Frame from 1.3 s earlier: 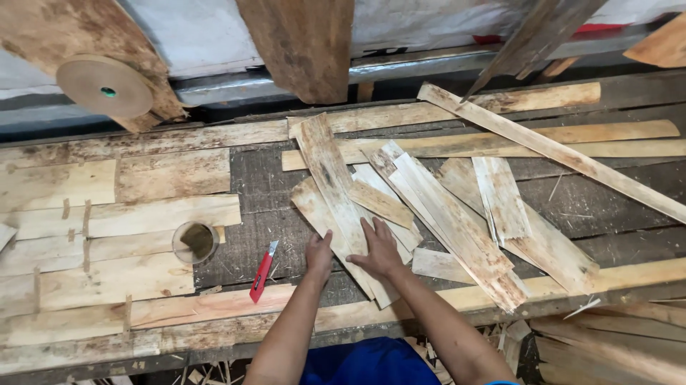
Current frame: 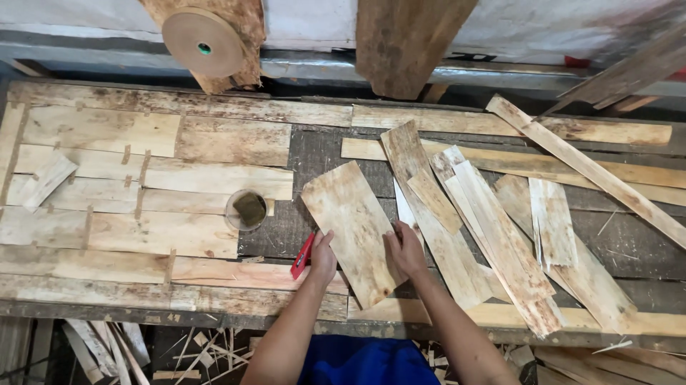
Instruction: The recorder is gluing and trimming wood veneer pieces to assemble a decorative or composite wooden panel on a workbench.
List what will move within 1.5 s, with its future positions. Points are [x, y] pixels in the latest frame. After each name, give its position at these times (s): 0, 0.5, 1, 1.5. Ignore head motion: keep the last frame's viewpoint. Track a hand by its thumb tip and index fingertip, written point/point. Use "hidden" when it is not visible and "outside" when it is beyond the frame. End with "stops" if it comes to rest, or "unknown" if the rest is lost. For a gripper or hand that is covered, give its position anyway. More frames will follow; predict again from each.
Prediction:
wide veneer sheet: [355, 233] [349, 230] [383, 251] [389, 246]
long stained veneer strip: [433, 217] [433, 217] [433, 217] [430, 197]
left hand: [332, 230]/[334, 225] [315, 231]/[316, 227] [313, 216]/[300, 206] [358, 172]/[348, 162]
right hand: [390, 232]/[396, 221] [381, 217]/[381, 217] [398, 222]/[412, 237] [412, 168]/[428, 149]

